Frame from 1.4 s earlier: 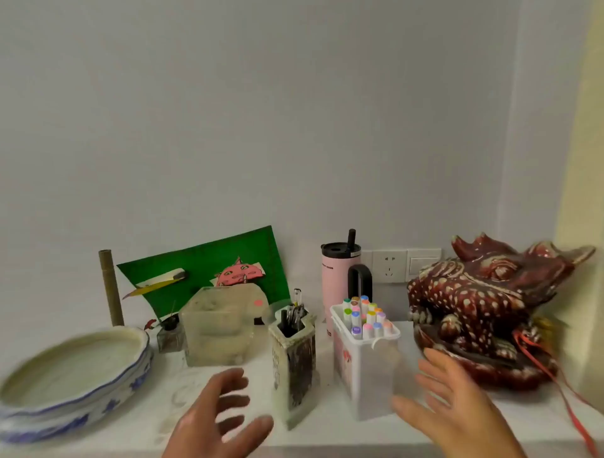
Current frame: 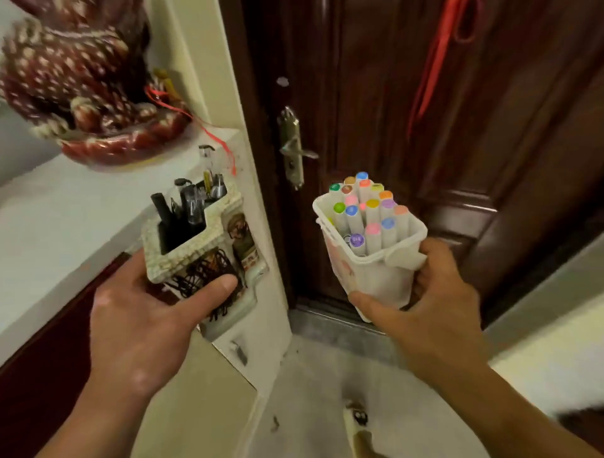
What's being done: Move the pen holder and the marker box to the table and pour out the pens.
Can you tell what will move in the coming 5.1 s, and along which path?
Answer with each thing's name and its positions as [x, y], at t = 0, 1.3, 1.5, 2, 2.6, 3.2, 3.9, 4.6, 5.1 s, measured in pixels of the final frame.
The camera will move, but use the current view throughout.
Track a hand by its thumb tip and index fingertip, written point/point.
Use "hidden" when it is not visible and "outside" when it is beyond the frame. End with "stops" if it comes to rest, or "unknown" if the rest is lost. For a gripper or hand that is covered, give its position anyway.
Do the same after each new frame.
patterned ceramic pen holder: [210, 264] hidden hidden hidden hidden outside outside outside outside
white plastic marker box: [373, 260] hidden hidden hidden hidden hidden outside outside outside
bunch of black pens: [189, 206] hidden hidden hidden hidden outside outside outside outside
bunch of colored markers: [366, 212] hidden hidden hidden hidden hidden outside outside outside

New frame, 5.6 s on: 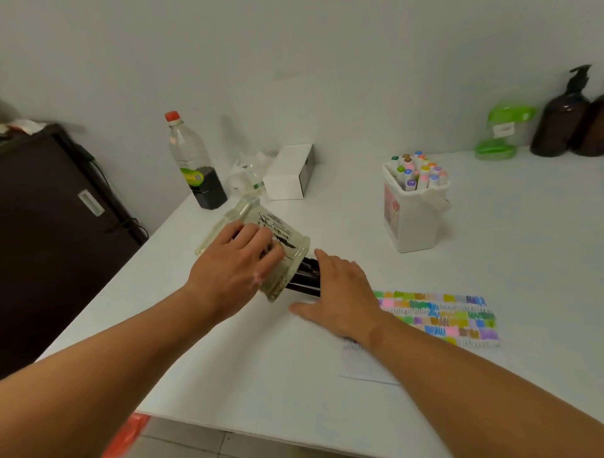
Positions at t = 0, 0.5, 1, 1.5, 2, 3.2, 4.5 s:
patterned ceramic pen holder: [257, 247] [213, 231] [267, 223] [274, 209] stops
white plastic marker box: [414, 212] [414, 212] [414, 212] [414, 212] [414, 212] [386, 229] [298, 290]
bunch of black pens: [306, 276] [299, 297] [312, 303] [319, 284] [346, 250] hidden [340, 242]
bunch of colored markers: [416, 172] [416, 172] [416, 172] [416, 172] [416, 172] [381, 168] [348, 309]
paper with color swatches: [425, 335] [425, 335] [425, 335] [425, 335] [511, 334] [528, 328] [528, 328]
left hand: [261, 263]/[270, 249] [221, 257]/[204, 230] [282, 225]/[256, 217] [309, 247]/[281, 233] [359, 262]/[352, 238] [417, 222]/[387, 202] [308, 339]/[342, 249]
right hand: [289, 303]/[315, 253] [304, 308]/[316, 276] [320, 325]/[324, 277] [323, 304]/[328, 252] [467, 346]/[458, 306] [438, 282]/[461, 203] [327, 350]/[349, 267]

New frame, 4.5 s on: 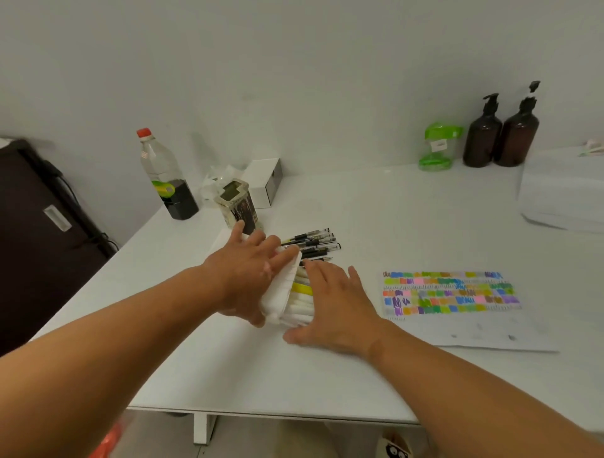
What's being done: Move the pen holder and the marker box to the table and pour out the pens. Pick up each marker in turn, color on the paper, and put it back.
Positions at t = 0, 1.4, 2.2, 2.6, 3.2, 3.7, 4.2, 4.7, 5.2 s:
white plastic marker box: [260, 283] [185, 258] [197, 240] stops
bunch of colored markers: [302, 296] [288, 282] [285, 281] [304, 294] [309, 267] [309, 243] [296, 248] stops
paper with color swatches: [460, 307] [460, 307] [460, 307] [460, 307] [469, 302] [445, 293] [435, 291] [431, 295] [431, 295]
left hand: [268, 324]/[297, 245] [197, 255]/[159, 220] [212, 253]/[160, 238] [318, 327]/[307, 266] [322, 293]/[313, 254] [317, 266]/[310, 235] [323, 274]/[325, 266] [320, 275]/[323, 263] [341, 267]/[343, 260]
right hand: [284, 332]/[305, 262] [284, 304]/[287, 260] [282, 308]/[285, 257] [306, 322]/[304, 251] [418, 320]/[416, 279] [393, 304]/[394, 274] [389, 302]/[392, 278] [413, 321]/[413, 304] [426, 322]/[431, 311]

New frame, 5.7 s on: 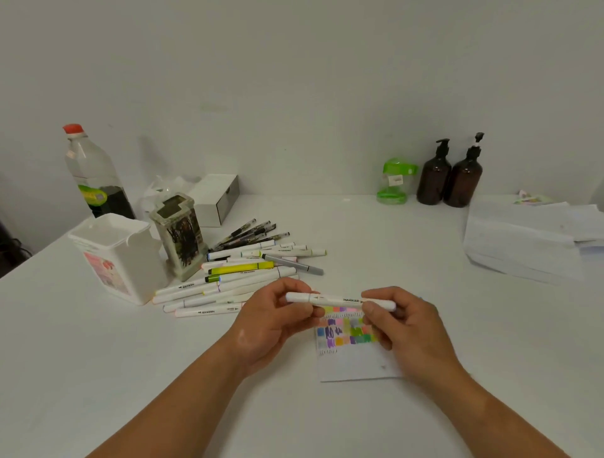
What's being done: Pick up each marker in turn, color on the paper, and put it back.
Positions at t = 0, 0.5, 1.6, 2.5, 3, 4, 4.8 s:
white marker with blue ends: [340, 301] [365, 280] [381, 291] [387, 298] [405, 283] [384, 286] [377, 288]
left hand: [314, 309]/[313, 294] [351, 299]/[355, 301] [358, 337]/[350, 297] [356, 338]/[349, 301] [353, 317]/[344, 278] [347, 306]/[350, 295] [329, 295]/[336, 284]
right hand: [365, 305]/[362, 299] [349, 294]/[347, 292] [360, 312]/[361, 313] [361, 311]/[362, 314] [376, 288]/[379, 291] [372, 293]/[369, 291] [418, 274]/[384, 287]

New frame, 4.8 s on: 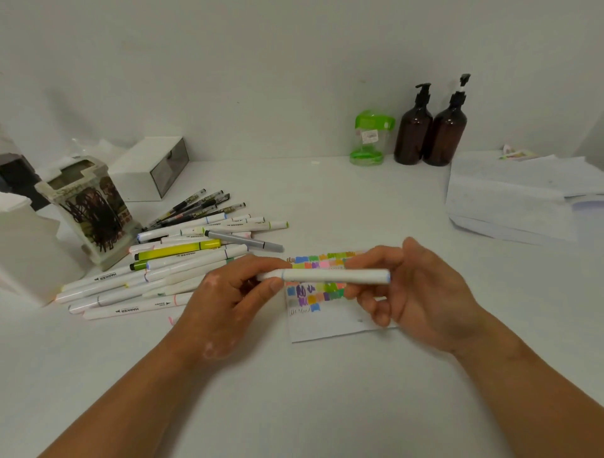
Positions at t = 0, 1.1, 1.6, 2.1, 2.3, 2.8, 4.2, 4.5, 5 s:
paper with color swatches: [349, 295] [357, 316] [353, 348] [360, 383] stops
white marker with blue ends: [326, 276] [448, 274] [454, 286] stops
white marker with pink ends: [176, 320] [176, 320] [212, 315] [248, 349] [275, 397] [366, 425] [375, 369] [377, 365] [414, 346]
left hand: [280, 279]/[291, 263] [298, 347]/[293, 309] [216, 316]/[215, 295] [270, 316]/[263, 311] [287, 321]/[271, 292] [316, 358]/[318, 360] [309, 385]/[305, 333] [309, 386]/[303, 332] [282, 355]/[287, 315]
right hand: [392, 247]/[349, 266] [418, 280]/[420, 268] [371, 368]/[366, 352] [314, 379]/[321, 341] [316, 346]/[320, 334] [349, 346]/[349, 338] [319, 352]/[327, 356] [322, 355]/[335, 358] [344, 328]/[363, 335]

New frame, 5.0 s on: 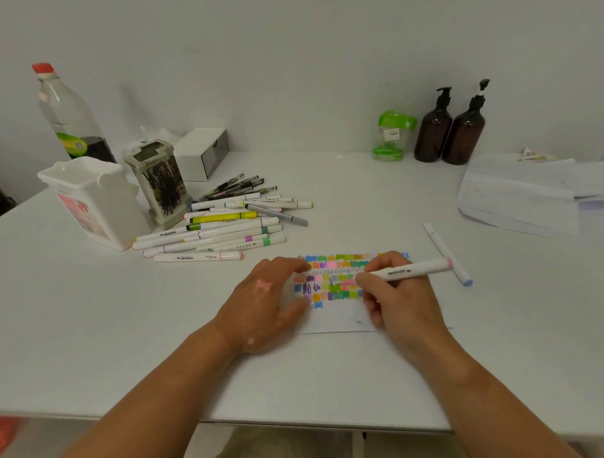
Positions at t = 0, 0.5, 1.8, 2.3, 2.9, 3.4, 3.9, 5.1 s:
white marker with pink ends: [401, 272] [374, 277] outside outside [60, 375] [26, 426] [26, 426] hidden
black trash bin with white rim: hidden hidden [79, 358] [79, 358] [79, 358] [30, 412] outside outside
left hand: [304, 296]/[309, 268] [292, 289]/[298, 269] outside outside [52, 381]/[50, 379] [15, 449]/[28, 451] outside [203, 306]/[210, 304]
right hand: [354, 277]/[368, 281] [358, 279]/[359, 277] outside outside [30, 440]/[38, 434] outside/[38, 453] outside [317, 338]/[316, 331]

